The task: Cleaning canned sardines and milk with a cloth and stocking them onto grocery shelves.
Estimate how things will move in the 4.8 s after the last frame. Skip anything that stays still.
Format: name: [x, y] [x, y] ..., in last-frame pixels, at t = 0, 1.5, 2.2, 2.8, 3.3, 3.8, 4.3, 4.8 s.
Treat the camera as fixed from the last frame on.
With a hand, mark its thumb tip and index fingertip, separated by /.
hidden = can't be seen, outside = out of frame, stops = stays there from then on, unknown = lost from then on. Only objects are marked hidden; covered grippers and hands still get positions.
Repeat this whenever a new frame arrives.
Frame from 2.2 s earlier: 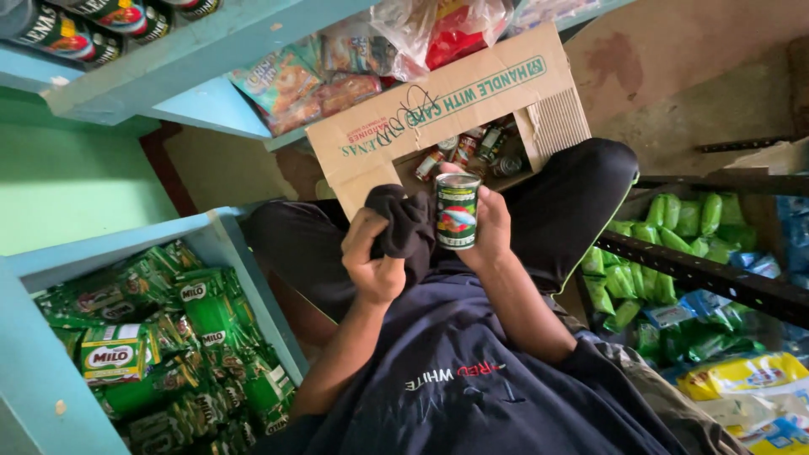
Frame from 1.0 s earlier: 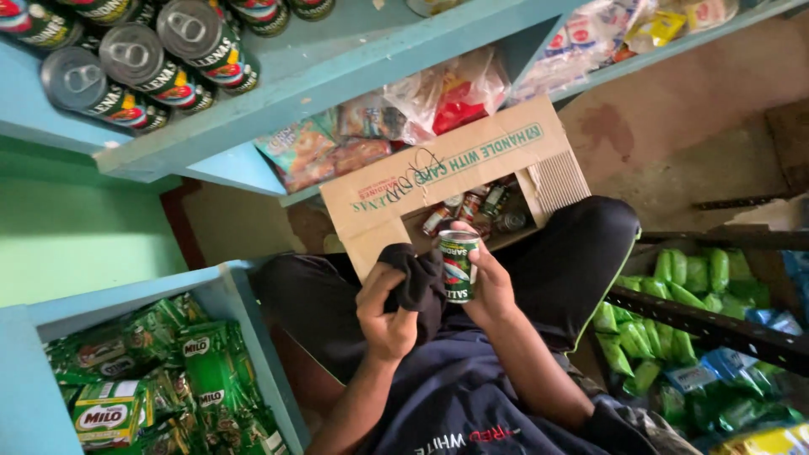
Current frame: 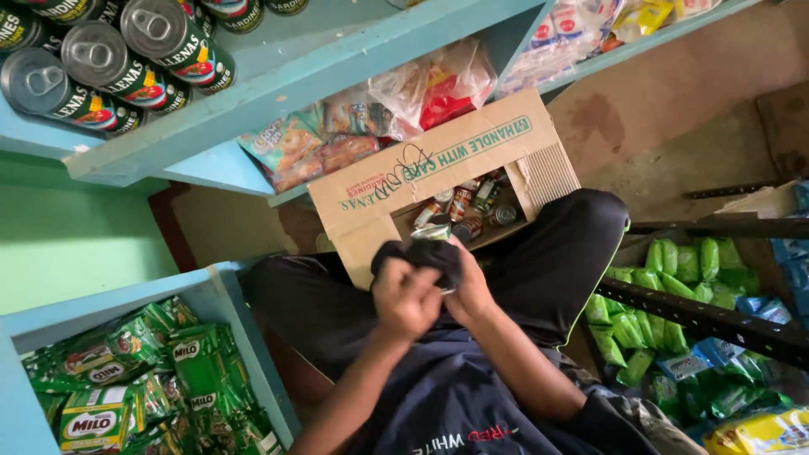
green sardine can: [434, 246] [449, 268] [445, 242] [438, 263] [445, 233] [444, 235] [438, 225] [446, 239]
black cloth: [420, 259] [411, 268] [402, 276] [401, 238] [396, 257] [402, 252] [392, 253] [393, 245]
left hand: [427, 277]/[429, 264] [419, 278]/[421, 263] [387, 271]/[383, 259] [414, 254]/[411, 238] [406, 269]/[406, 258] [426, 266]/[427, 257] [431, 267]/[431, 259] [393, 257]/[393, 247]
right hand: [455, 238]/[434, 239] [450, 250]/[446, 253] [465, 227]/[433, 229] [448, 237]/[423, 243] [460, 217]/[437, 220] [460, 222]/[433, 224] [450, 218]/[438, 214] [462, 222]/[443, 197]

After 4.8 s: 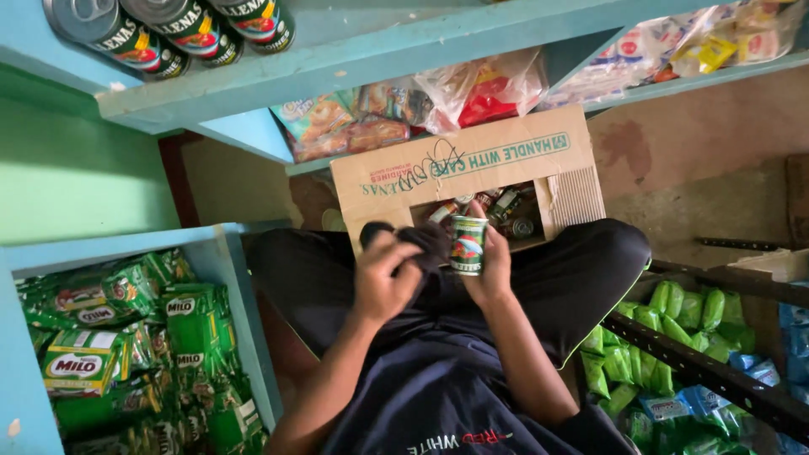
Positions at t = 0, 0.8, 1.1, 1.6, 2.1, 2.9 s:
green sardine can: [466, 245] [438, 274] [450, 243] [449, 246] [445, 247] [454, 250]
black cloth: [415, 246] [421, 239] [423, 261] [419, 264] [413, 261] [382, 250]
left hand: [413, 259]/[415, 249] [437, 259]/[442, 252] [444, 280]/[449, 272] [447, 282]/[449, 273] [436, 279]/[439, 271] [414, 285]/[401, 251]
right hand: [487, 232]/[469, 201] [450, 246]/[440, 224] [467, 237]/[448, 222] [467, 237]/[443, 228] [467, 238]/[439, 241] [480, 233]/[451, 230]

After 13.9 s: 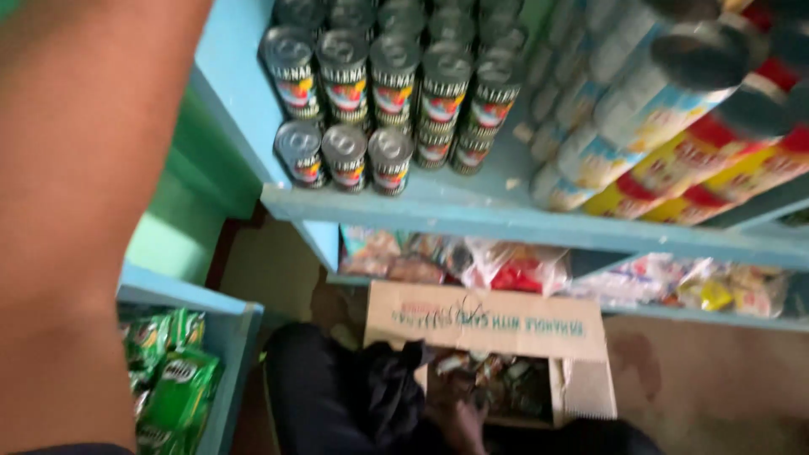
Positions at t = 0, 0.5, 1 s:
right hand: [427, 418]/[444, 384] [423, 357]/[434, 348] [425, 429]/[438, 408]

